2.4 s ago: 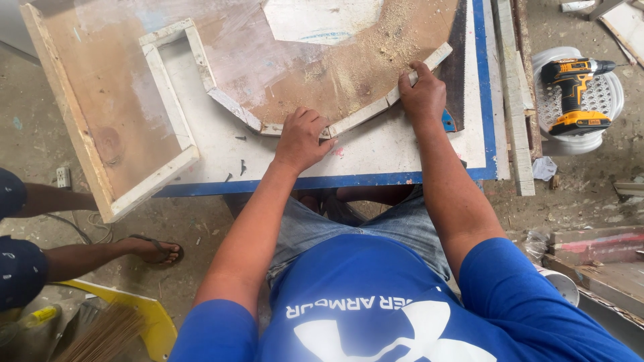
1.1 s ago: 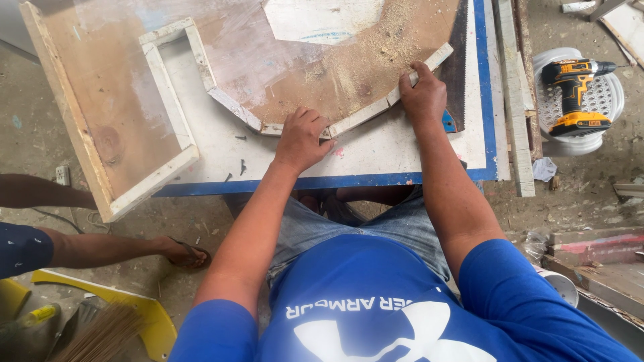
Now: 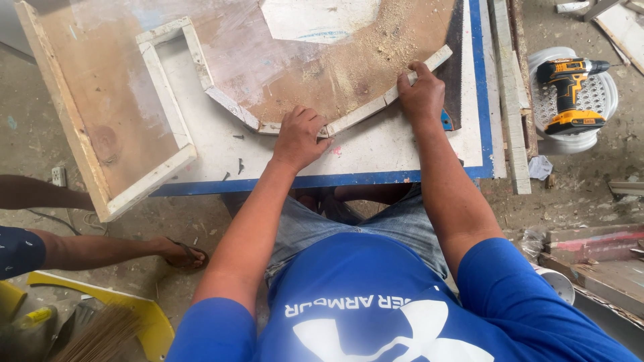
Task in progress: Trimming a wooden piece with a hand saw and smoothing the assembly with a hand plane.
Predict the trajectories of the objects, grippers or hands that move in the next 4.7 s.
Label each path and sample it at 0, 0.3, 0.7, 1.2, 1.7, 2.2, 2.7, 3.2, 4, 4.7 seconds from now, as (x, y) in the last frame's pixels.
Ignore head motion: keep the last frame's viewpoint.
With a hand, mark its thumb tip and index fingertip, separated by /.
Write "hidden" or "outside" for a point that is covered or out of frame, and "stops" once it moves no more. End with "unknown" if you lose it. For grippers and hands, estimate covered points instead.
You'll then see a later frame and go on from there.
hand saw with blue handle: (453, 88) (453, 88) (453, 88) (453, 88) (453, 88) (453, 88) (451, 99) (455, 97) (489, 93) (480, 96)
left hand: (332, 142)/(326, 127) (332, 142)/(327, 125) (332, 143)/(325, 128) (329, 141)/(327, 125) (332, 142)/(326, 126) (333, 146)/(327, 127) (345, 119)/(331, 103) (403, 106)/(388, 92) (390, 107)/(384, 101) (389, 109)/(388, 99)
right hand: (401, 73)/(408, 67) (402, 73)/(409, 69) (403, 74)/(410, 70) (408, 74)/(411, 70) (403, 71)/(417, 63) (464, 73)/(462, 71) (428, 150)/(444, 128) (427, 149)/(439, 130) (469, 149)/(483, 133) (436, 98)/(445, 84)

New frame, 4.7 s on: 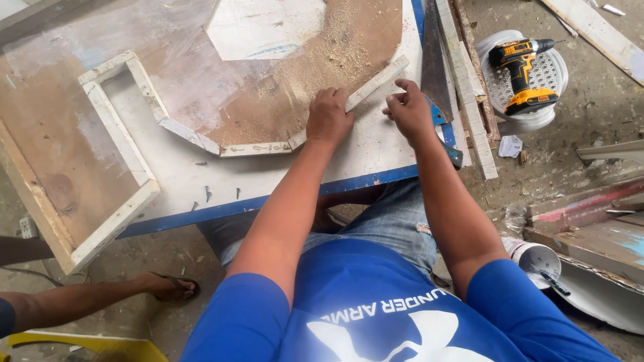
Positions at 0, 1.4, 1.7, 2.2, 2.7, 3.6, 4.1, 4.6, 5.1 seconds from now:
left hand: (349, 114)/(346, 104) (335, 93)/(336, 85) (326, 85)/(332, 85) (347, 124)/(336, 110) (343, 120)/(338, 112) (348, 118)/(336, 111) (348, 116)/(338, 107) stops
right hand: (391, 98)/(398, 83) (390, 95)/(390, 79) (382, 99)/(384, 83) (359, 111)/(346, 94) (358, 109)/(344, 96) (352, 110)/(341, 97) (388, 90)/(387, 68) (401, 78)/(411, 40) (393, 85)/(406, 45)

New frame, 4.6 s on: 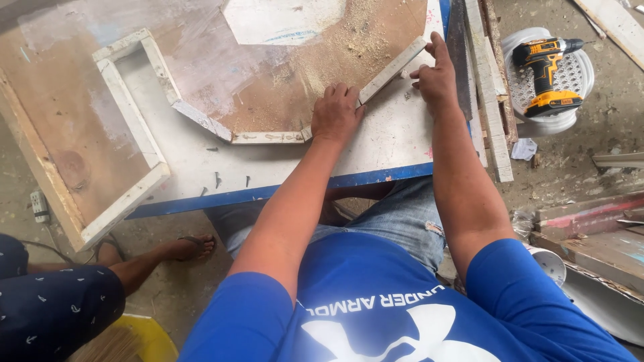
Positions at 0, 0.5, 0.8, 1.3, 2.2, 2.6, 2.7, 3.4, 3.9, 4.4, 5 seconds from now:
right hand: (423, 72)/(436, 32) (413, 78)/(430, 37) (415, 78)/(434, 40) (415, 77)/(435, 40) (405, 77)/(411, 70) (399, 95)/(401, 87) (402, 103)/(402, 94) stops

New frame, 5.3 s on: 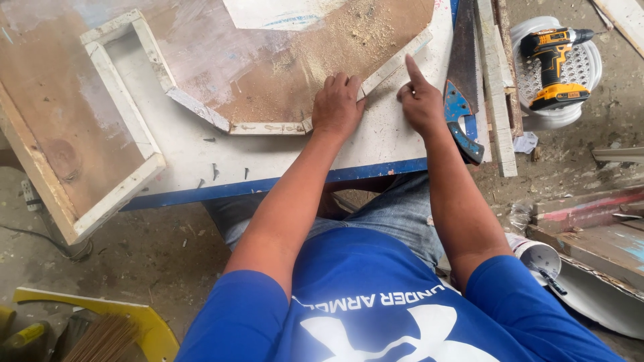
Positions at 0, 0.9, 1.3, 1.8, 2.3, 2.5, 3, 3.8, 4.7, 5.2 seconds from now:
hand saw with blue handle: (460, 76) (460, 76) (467, 80) (466, 79) (465, 80) (465, 81) (463, 82) (462, 79) (472, 75) (473, 78)
curved plywood panel with white edge strips: (196, 40) (196, 40) (196, 40) (196, 40) (196, 40) (196, 40) (196, 40) (196, 40) (197, 47) (188, 55)
left hand: (367, 100)/(357, 84) (363, 101)/(356, 94) (364, 105)/(356, 92) (364, 107)/(355, 91) (362, 107)/(355, 88) (363, 109)/(357, 89) (420, 146)/(400, 153) (220, 153)/(191, 138) (153, 160)/(130, 152) (145, 169)/(120, 158)
right hand: (407, 88)/(407, 55) (436, 103)/(444, 81) (441, 141)/(461, 115) (443, 132)/(460, 113) stops

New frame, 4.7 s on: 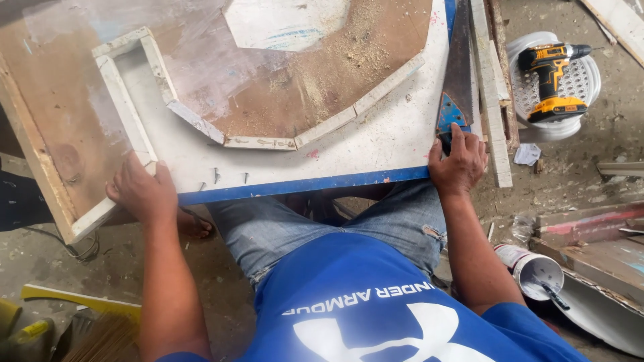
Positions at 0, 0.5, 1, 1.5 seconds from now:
curved plywood panel with white edge strips: (203, 57) (195, 65) (193, 69) (196, 70)
left hand: (157, 163)/(137, 155) (150, 172)/(127, 161) (143, 174)/(107, 164) (348, 114)/(351, 118)

